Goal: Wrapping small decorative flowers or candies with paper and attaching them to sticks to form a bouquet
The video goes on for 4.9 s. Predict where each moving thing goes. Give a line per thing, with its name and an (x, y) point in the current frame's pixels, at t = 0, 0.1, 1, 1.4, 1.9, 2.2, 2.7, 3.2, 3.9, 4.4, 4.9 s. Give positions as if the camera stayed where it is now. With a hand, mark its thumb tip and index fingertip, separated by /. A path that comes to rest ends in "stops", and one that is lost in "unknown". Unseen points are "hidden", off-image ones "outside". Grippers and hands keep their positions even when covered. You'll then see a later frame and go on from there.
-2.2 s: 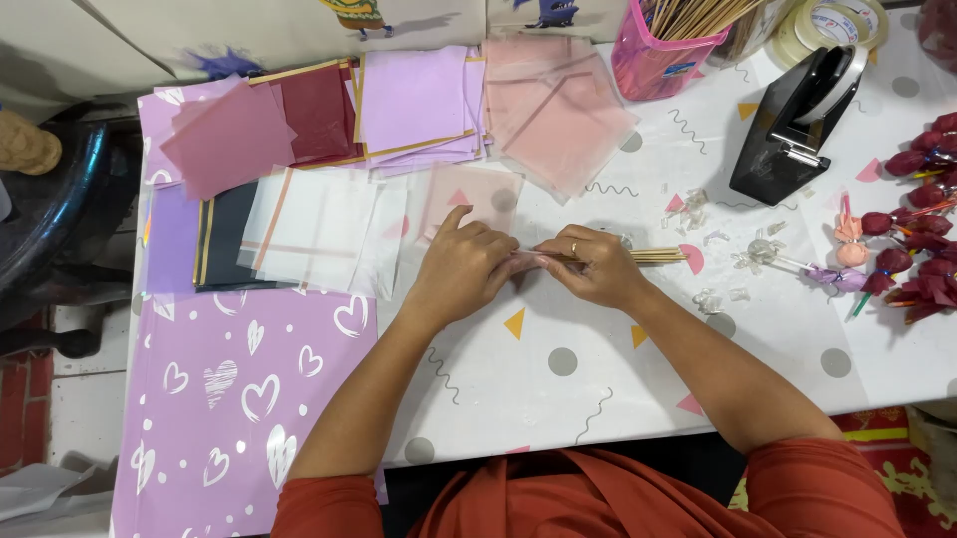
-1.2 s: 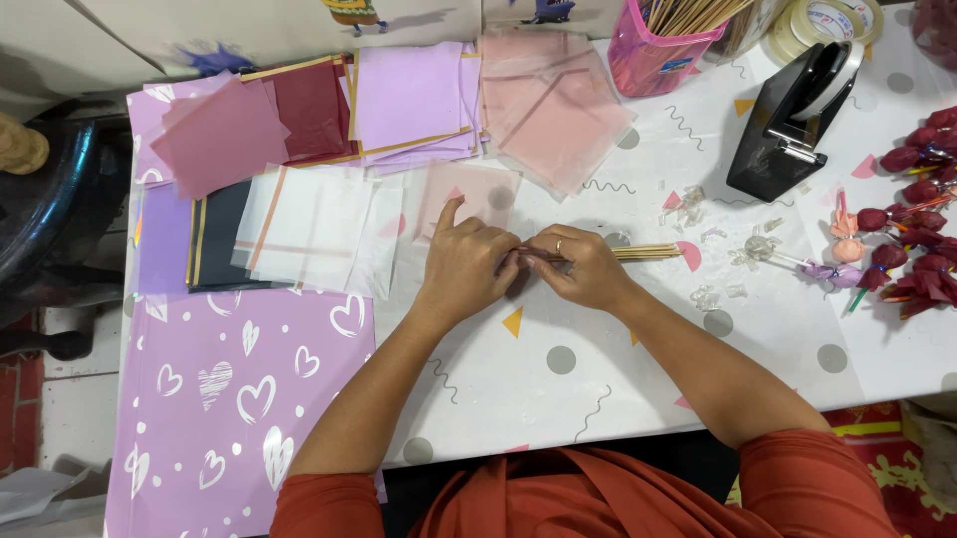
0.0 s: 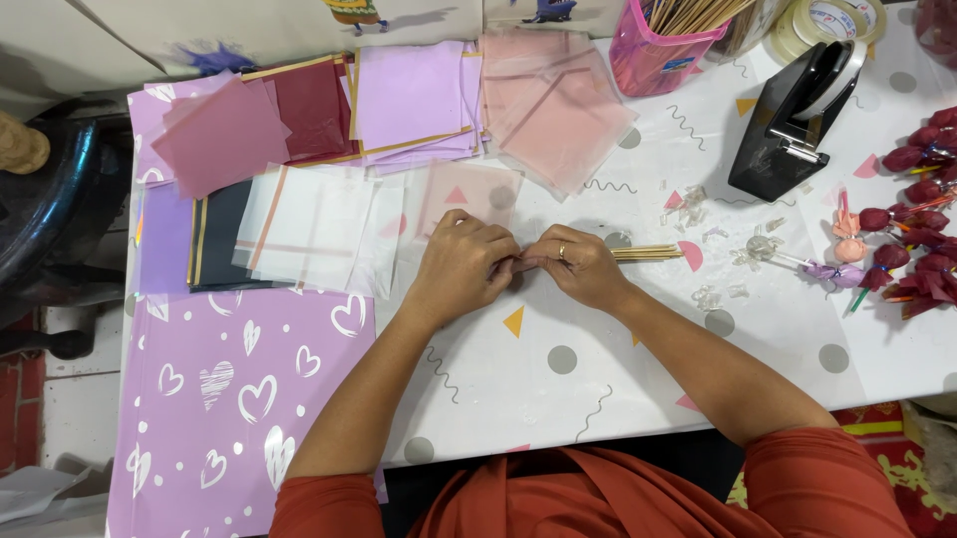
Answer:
pink paper-wrapped bouquet on wooden sticks: (531, 259) (531, 259) (529, 260) (529, 261) (527, 261) (526, 261) (525, 261) (526, 258) (547, 230) (547, 229) (550, 222)
left hand: (506, 264)/(514, 253) (506, 264)/(514, 255) (506, 266)/(509, 261) (507, 266)/(510, 262) (508, 265)/(508, 264) (508, 266)/(508, 264) (507, 265)/(507, 263) (507, 266)/(505, 266) (417, 185)/(439, 182) (452, 216)/(448, 262) (529, 280)/(489, 275)
right hand: (529, 253)/(524, 256) (529, 254)/(524, 258) (533, 259)/(528, 256) (541, 261)/(531, 263) (524, 265)/(531, 266) (524, 268)/(524, 261) (521, 260)/(526, 261) (518, 261)/(519, 252) (580, 232)/(573, 223) (584, 233)/(575, 231) (592, 227)/(583, 227)

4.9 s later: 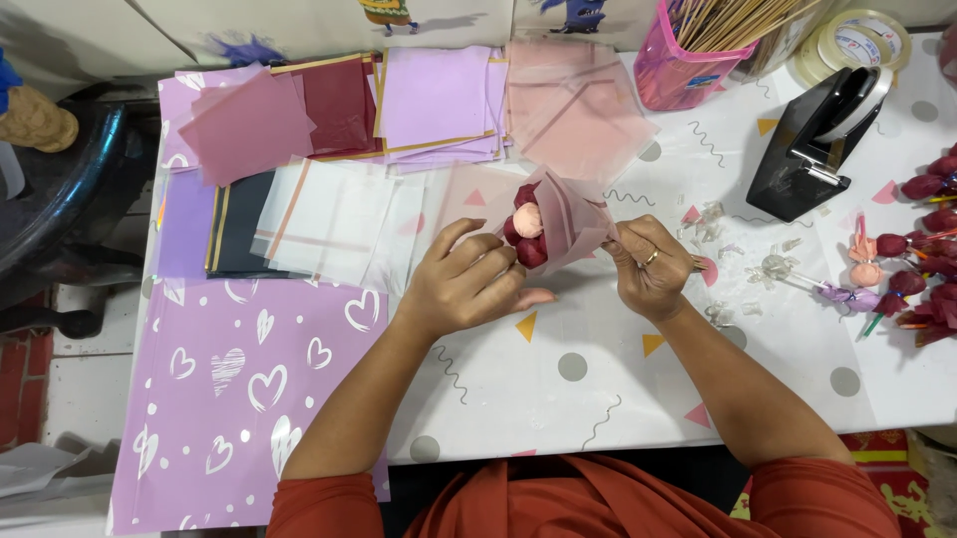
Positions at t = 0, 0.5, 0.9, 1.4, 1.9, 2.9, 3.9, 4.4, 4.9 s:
pink paper-wrapped bouquet on wooden sticks: (574, 227) (578, 222) (544, 240) (549, 262) (550, 260) stops
left hand: (553, 283)/(513, 275) (534, 256)/(522, 258) (479, 233)/(469, 225) (535, 275)/(538, 254) (533, 264)/(536, 257) (530, 259)/(543, 261) (532, 257)/(544, 261) (530, 258)/(541, 262) (537, 257)/(537, 258)
right hand: (614, 236)/(605, 235) (613, 235)/(606, 231) (570, 248)/(564, 242) (548, 263)/(550, 269) (550, 262)/(547, 259) (548, 267)/(555, 263) (558, 264)/(553, 264) stops

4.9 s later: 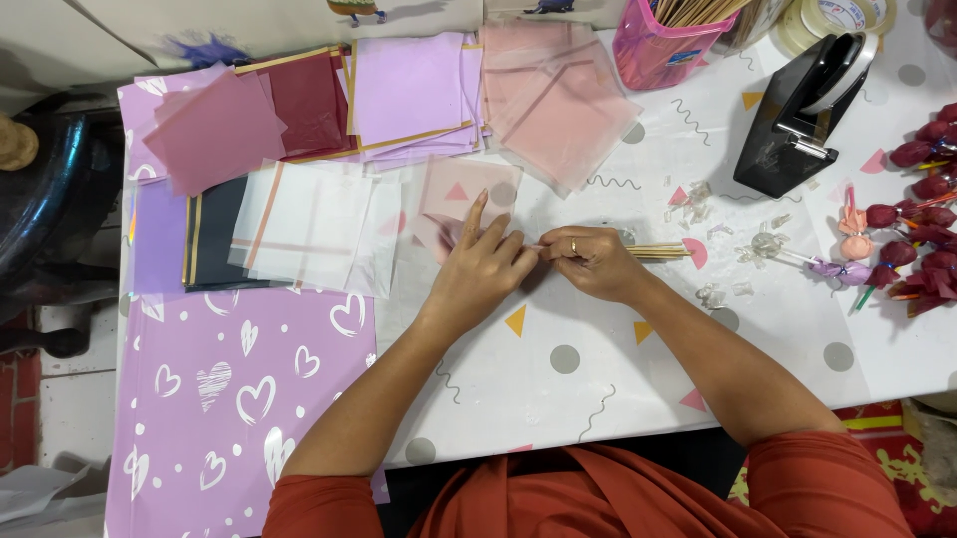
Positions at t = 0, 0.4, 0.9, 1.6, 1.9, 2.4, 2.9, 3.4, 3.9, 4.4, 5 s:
right hand: (549, 253)/(546, 260) (552, 250)/(542, 261) (552, 251)/(542, 263) (545, 250)/(540, 256) (545, 251)/(540, 256) (545, 252)/(542, 259) (542, 251)/(541, 257) (557, 253)/(551, 229) (841, 131)/(857, 129) (837, 130)/(845, 143) (825, 190)/(820, 181)

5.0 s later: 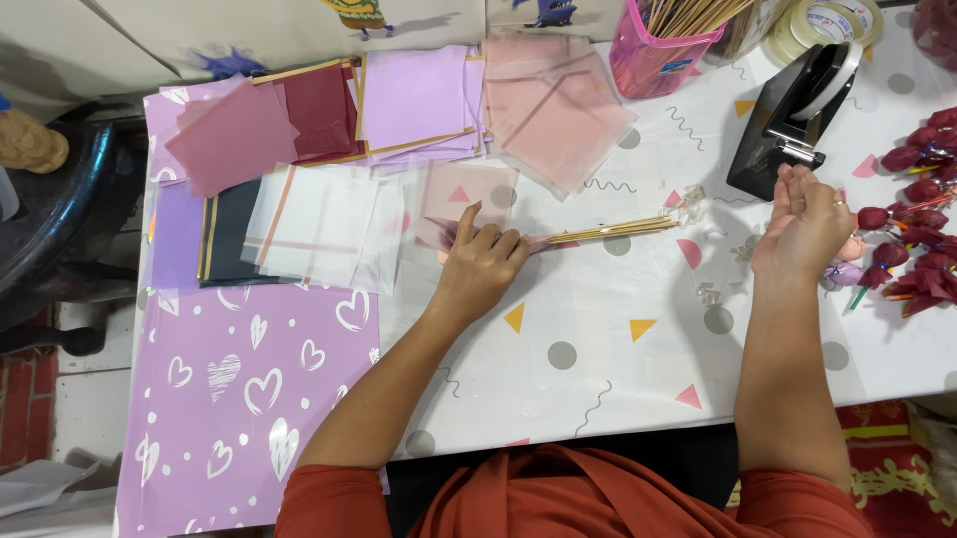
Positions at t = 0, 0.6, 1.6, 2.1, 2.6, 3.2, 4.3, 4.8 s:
pink paper-wrapped bouquet on wooden sticks: (538, 242) (537, 240) (536, 236) (536, 236) (536, 236) (535, 236) (535, 234) (528, 223)
strip of clear tape: (787, 164) (700, 196) (544, 240) (546, 242) (542, 246) (538, 250) (537, 253) (527, 249)
left hand: (508, 235)/(513, 247) (517, 248)/(522, 244) (516, 244)/(517, 241) (515, 243)/(515, 243) (516, 244)/(514, 242) (516, 244)/(512, 245) (515, 244)/(524, 234) (506, 234)/(513, 222)
right hand: (808, 187)/(804, 179) (716, 193)/(711, 204) (551, 241)/(542, 258) (555, 243)/(544, 255) (547, 248)/(537, 257) (546, 252)/(536, 262) (542, 258)/(536, 268) (530, 254)/(529, 255)

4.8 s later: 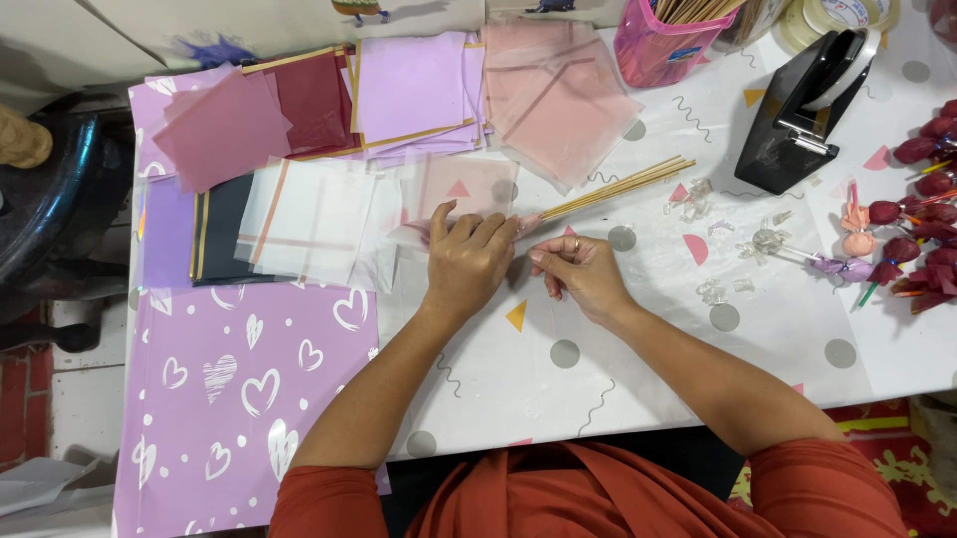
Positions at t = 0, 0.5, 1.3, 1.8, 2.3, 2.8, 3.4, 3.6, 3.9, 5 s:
pink paper-wrapped bouquet on wooden sticks: (531, 221) (529, 221) (534, 234) (536, 231) (535, 231) (532, 226) (528, 223) (529, 228) (530, 230) (536, 243)
strip of clear tape: (529, 248) (530, 245) (543, 234) (543, 231) (536, 246) (524, 239) (526, 224) (527, 228) (530, 231) (538, 237)
left hand: (509, 232)/(515, 220) (507, 228)/(511, 222) (517, 241)/(524, 236) (517, 243)/(525, 237) (516, 238)/(520, 232) (502, 228)/(511, 227) (500, 225)/(506, 224) (505, 228)/(511, 229) (509, 230)/(513, 230) (519, 246)/(522, 246)
right hand: (533, 253)/(532, 253) (540, 247)/(541, 254) (552, 230)/(547, 239) (552, 228)/(547, 238) (545, 248)/(545, 265) (528, 245)/(526, 249) (525, 220)/(521, 217) (532, 224)/(522, 208) (532, 218)/(537, 177) (540, 233)/(538, 236)

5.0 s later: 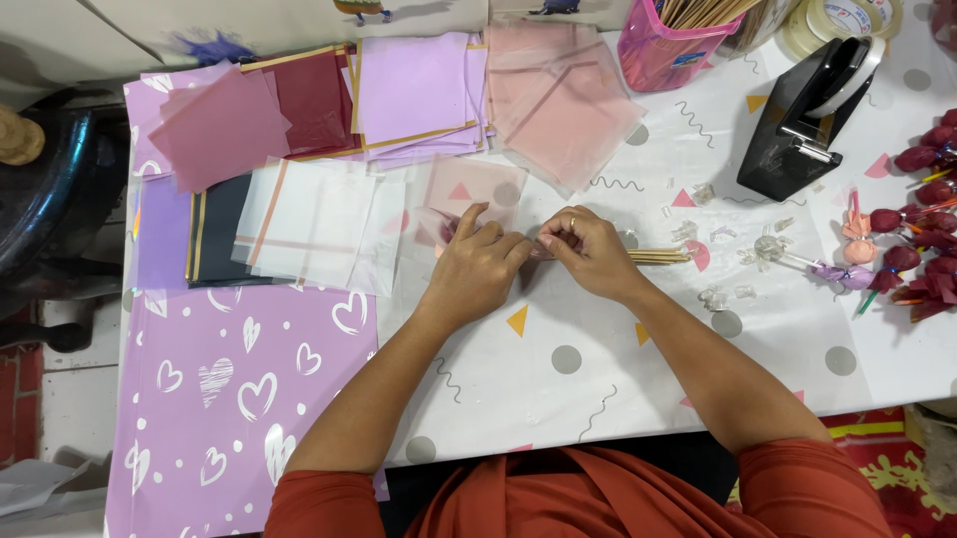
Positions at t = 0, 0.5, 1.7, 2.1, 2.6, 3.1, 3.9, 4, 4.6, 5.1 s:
pink paper-wrapped bouquet on wooden sticks: (540, 248) (537, 251) (533, 241) (536, 243) (528, 235) (544, 225) (541, 233) stops
left hand: (523, 251)/(525, 251) (520, 252)/(522, 251) (486, 235)/(500, 241) (511, 241)/(512, 242) (445, 196)/(448, 171) (437, 219)/(439, 199) (469, 252)/(463, 262) (464, 250)/(458, 263) stops
right hand: (544, 237)/(542, 241) (538, 254)/(542, 257) (700, 212)/(690, 197) (545, 254)/(543, 229) (545, 238)/(554, 241) (573, 230)/(574, 235) (565, 256)/(568, 235) (568, 256)/(571, 237) (566, 250)/(570, 234) (568, 247)/(575, 236)

